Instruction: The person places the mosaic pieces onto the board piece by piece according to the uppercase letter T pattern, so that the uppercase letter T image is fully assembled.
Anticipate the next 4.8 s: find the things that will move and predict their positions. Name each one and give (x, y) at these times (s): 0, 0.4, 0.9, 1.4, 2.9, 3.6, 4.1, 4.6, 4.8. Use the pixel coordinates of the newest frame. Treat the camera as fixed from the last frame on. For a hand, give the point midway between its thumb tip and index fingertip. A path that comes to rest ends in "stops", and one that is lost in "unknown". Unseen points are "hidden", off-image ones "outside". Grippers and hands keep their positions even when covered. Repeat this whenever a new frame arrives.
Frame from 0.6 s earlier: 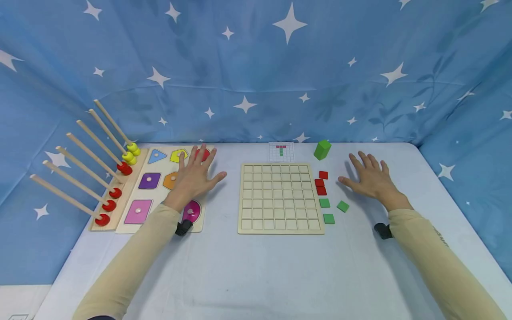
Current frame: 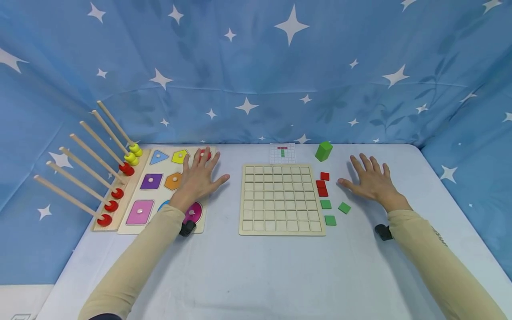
red square tile: (325, 176) (325, 176) (325, 176) (325, 176) (289, 170) (272, 174) (269, 177) stops
left hand: (227, 164) (234, 167) (257, 183) (257, 188) (262, 192) stops

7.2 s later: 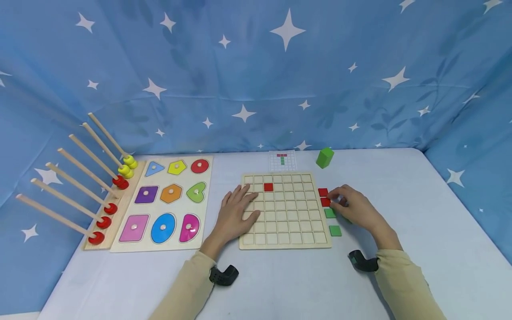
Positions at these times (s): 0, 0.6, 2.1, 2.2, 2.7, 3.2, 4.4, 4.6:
red square tile: (326, 202) (327, 202) (312, 189) (309, 188) (294, 184) (280, 185) stops
right hand: (334, 203) (336, 204) (320, 188) (318, 186) (303, 183) (288, 182) (302, 181) (310, 182)

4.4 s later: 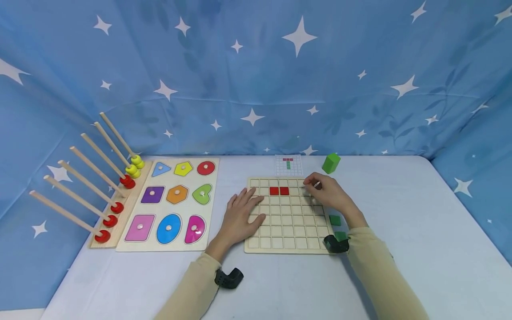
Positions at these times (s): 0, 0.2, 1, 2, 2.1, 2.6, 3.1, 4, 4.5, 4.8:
red square tile: hidden hidden (329, 198) (327, 193) (325, 192) (313, 190) (304, 189) (295, 191) stops
right hand: (308, 186) (316, 187) (335, 198) (335, 192) (333, 191) (321, 187) (311, 187) (301, 188) stops

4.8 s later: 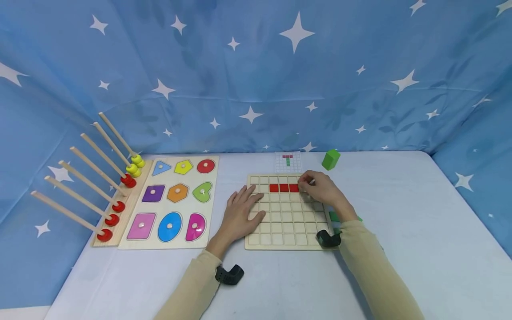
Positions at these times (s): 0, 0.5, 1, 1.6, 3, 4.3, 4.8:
green square tile: (338, 231) (338, 231) (338, 231) (340, 233) (340, 223) (315, 207) (307, 203)
right hand: (303, 184) (317, 190) (324, 202) (337, 224) (345, 226) (319, 208) (310, 205)

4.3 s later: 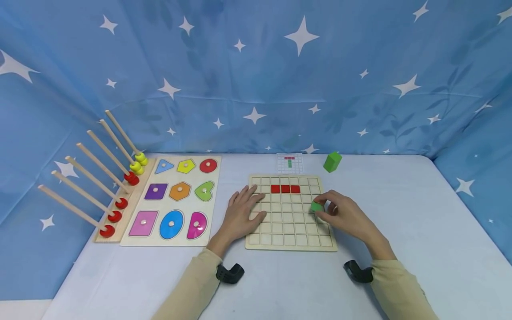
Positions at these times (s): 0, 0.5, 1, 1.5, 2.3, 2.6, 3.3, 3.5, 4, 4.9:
green square tile: (316, 208) (308, 204) (299, 200) (292, 196) (286, 197) stops
right hand: (320, 210) (311, 206) (303, 201) (295, 196) (289, 198) (289, 198) (299, 199) (305, 201) (318, 206) (345, 219)

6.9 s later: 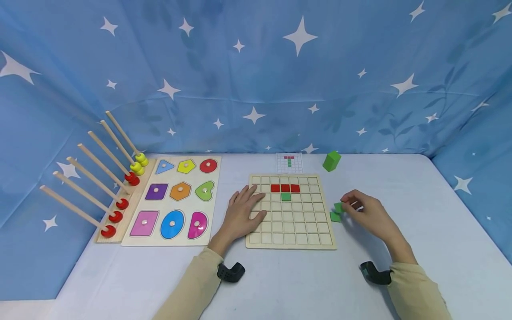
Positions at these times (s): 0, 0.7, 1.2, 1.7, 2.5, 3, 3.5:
green square tile: (339, 208) (321, 203) (308, 203) (295, 205) (287, 206) stops
right hand: (347, 204) (328, 200) (314, 200) (302, 201) (294, 205) (303, 201) (331, 197)

